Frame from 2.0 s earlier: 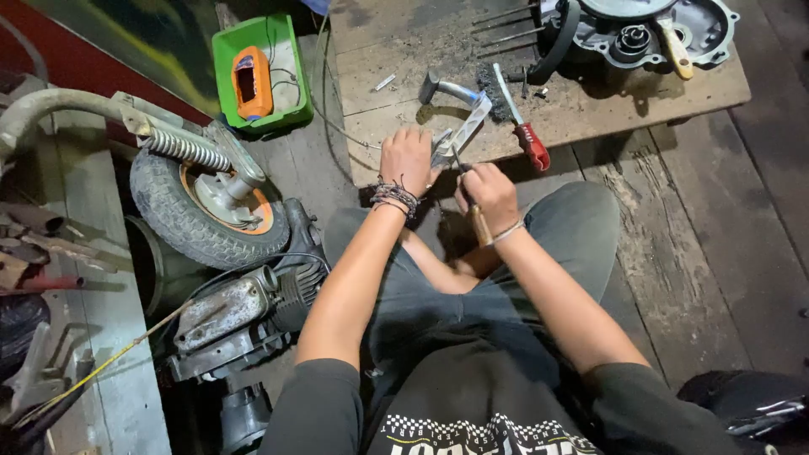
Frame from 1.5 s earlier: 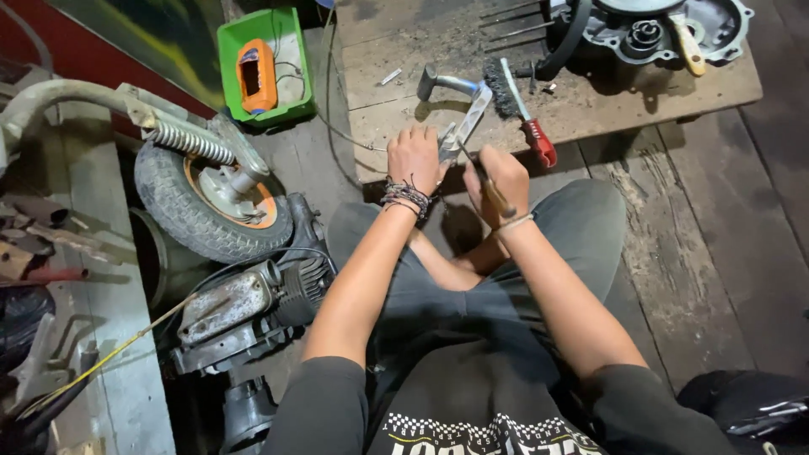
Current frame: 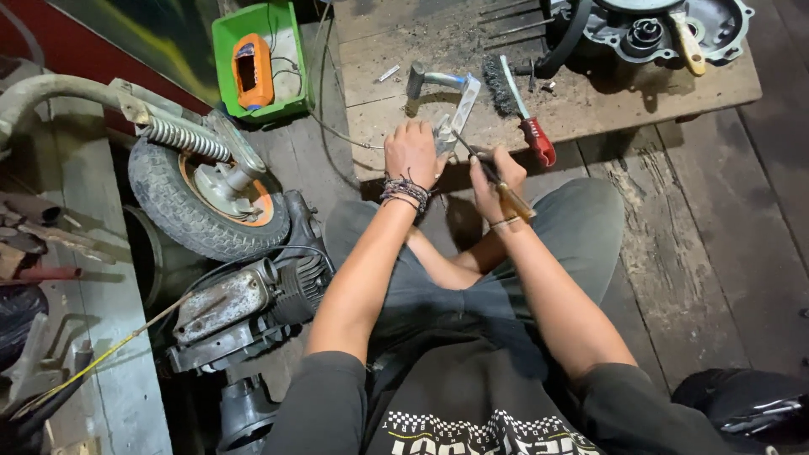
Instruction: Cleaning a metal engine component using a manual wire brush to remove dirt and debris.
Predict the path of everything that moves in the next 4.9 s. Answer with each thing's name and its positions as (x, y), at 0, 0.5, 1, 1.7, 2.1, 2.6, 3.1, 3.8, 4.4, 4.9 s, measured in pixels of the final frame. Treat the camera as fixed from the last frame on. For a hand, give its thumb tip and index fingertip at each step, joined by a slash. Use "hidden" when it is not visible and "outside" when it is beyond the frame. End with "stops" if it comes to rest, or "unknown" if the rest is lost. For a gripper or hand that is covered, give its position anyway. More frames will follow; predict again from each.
screwdriver with amber handle: (498, 183) (475, 193) (523, 156) (521, 116) (515, 172) (495, 173) (525, 154) (494, 178) (496, 155) (527, 152)
right hand: (473, 158)/(479, 165) (464, 165)/(471, 174) (490, 145)/(494, 140) (484, 130)/(496, 122) (488, 153)/(492, 150) (476, 160)/(488, 152) (490, 143)/(496, 139) (469, 162)/(477, 162) (474, 151)/(486, 144) (491, 141)/(497, 141)

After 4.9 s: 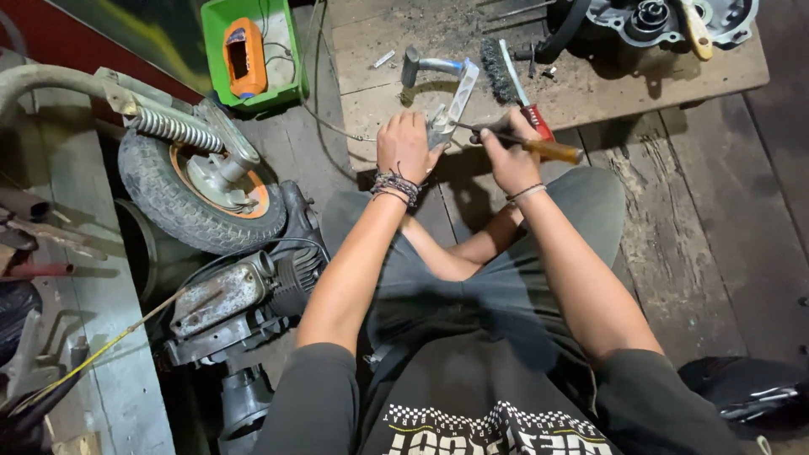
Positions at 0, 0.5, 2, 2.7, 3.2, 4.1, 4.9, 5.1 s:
screwdriver with amber handle: (521, 143) (502, 157) (486, 135) (494, 156) (480, 162) (477, 144) (521, 152) (505, 155)
left hand: (440, 150)/(421, 120) (438, 152)/(420, 120) (446, 132)/(438, 126) (440, 147)/(422, 122) (438, 148)/(422, 124) (438, 152)/(421, 128) (439, 153)/(414, 123) (437, 156)/(413, 124)
right hand: (485, 132)/(490, 132) (478, 146)/(483, 142) (473, 139)/(483, 131) (471, 141)/(481, 142) (463, 146)/(474, 148) (465, 144)/(472, 135) (483, 138)/(494, 131) (476, 145)/(479, 141)

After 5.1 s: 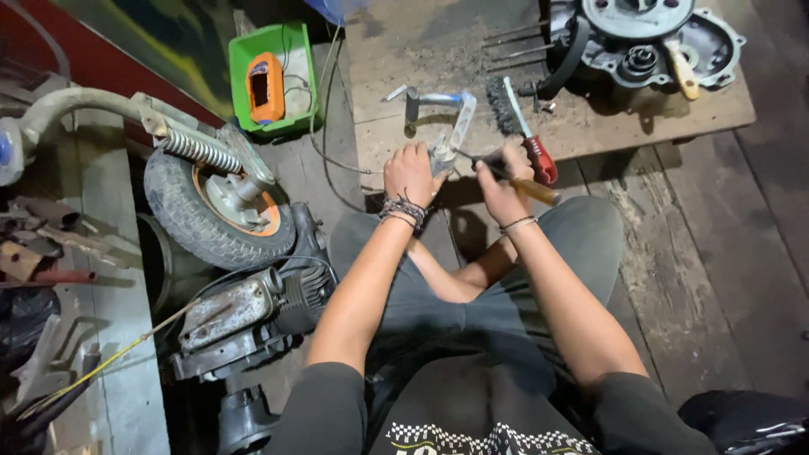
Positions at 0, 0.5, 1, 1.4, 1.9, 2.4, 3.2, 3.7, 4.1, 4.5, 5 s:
screwdriver with amber handle: (508, 177) (476, 200) (518, 173) (502, 149) (521, 167) (499, 180) (538, 170) (489, 185) (524, 191) (480, 189) (501, 184)
right hand: (480, 166)/(484, 163) (458, 180)/(463, 184) (489, 156)/(496, 154) (479, 148)/(482, 139) (483, 155)/(490, 150) (468, 164)/(471, 159) (495, 159)/(501, 160) (470, 167)/(480, 171) (488, 164)/(489, 168) (468, 166)/(476, 170) (477, 162)/(486, 164)

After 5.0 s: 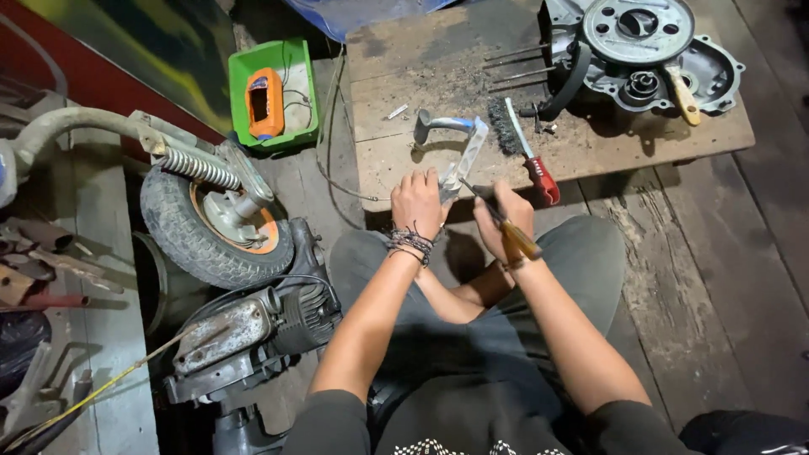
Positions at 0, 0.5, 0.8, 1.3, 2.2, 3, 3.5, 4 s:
screwdriver with amber handle: (501, 221) (476, 245) (493, 220) (478, 241) (491, 227) (522, 220) (492, 215) (498, 224)
right hand: (476, 199)/(485, 202) (462, 211)/(458, 194) (471, 197)/(470, 193) (465, 210)/(460, 198) (472, 202)/(466, 194) (484, 201)/(480, 196) (474, 200)/(468, 196) (473, 203)/(469, 201)

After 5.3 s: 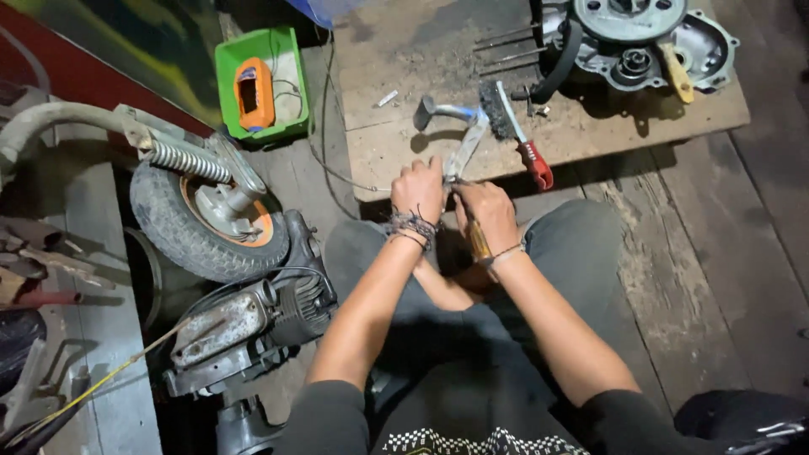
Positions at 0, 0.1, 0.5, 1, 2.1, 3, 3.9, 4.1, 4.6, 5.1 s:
screwdriver with amber handle: (471, 224) (476, 221) (469, 224) (468, 226) (476, 215) (468, 229) (471, 208) (460, 230) (488, 210) (466, 220)
left hand: (443, 186)/(431, 165) (444, 185)/(429, 165) (438, 178)/(433, 165) (434, 174)/(432, 161) (441, 188)/(431, 163) (432, 171)/(429, 166) (440, 183)/(429, 167) (431, 169)/(429, 167) (442, 182)/(429, 165) (433, 172)/(432, 166)
right hand: (456, 196)/(455, 195) (456, 189)/(461, 188) (456, 197)/(460, 198) (454, 194)/(455, 193) (458, 190)/(457, 187) (454, 192)/(455, 186) (455, 184)/(457, 179) (450, 192)/(448, 182) (462, 183)/(458, 179) (454, 184)/(458, 183)

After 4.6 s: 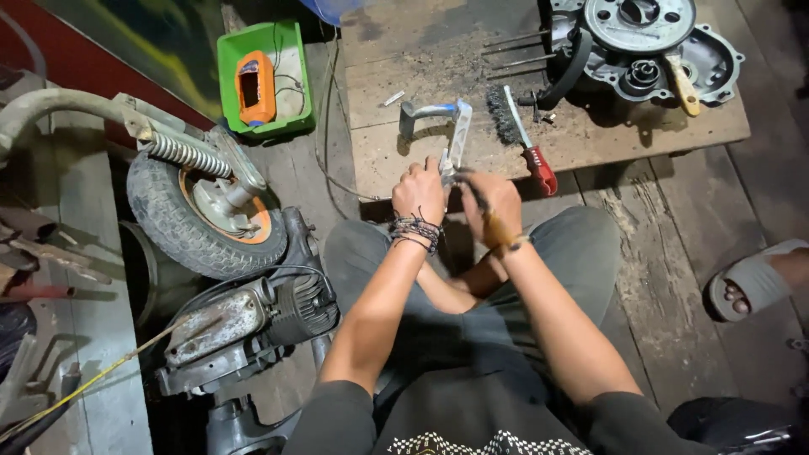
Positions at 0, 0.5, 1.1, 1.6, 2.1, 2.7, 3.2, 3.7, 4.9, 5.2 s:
screwdriver with amber handle: (487, 212) (464, 221) (460, 234) (474, 233) (469, 234) (474, 230) (458, 229) (461, 233) (477, 215) (475, 222)
left hand: (440, 184)/(427, 166) (431, 173)/(431, 167) (426, 170)/(425, 165) (441, 185)/(427, 164) (432, 177)/(426, 166) (444, 182)/(428, 163) (432, 172)/(429, 164) (433, 175)/(427, 166) (440, 186)/(424, 167) (441, 186)/(422, 164)

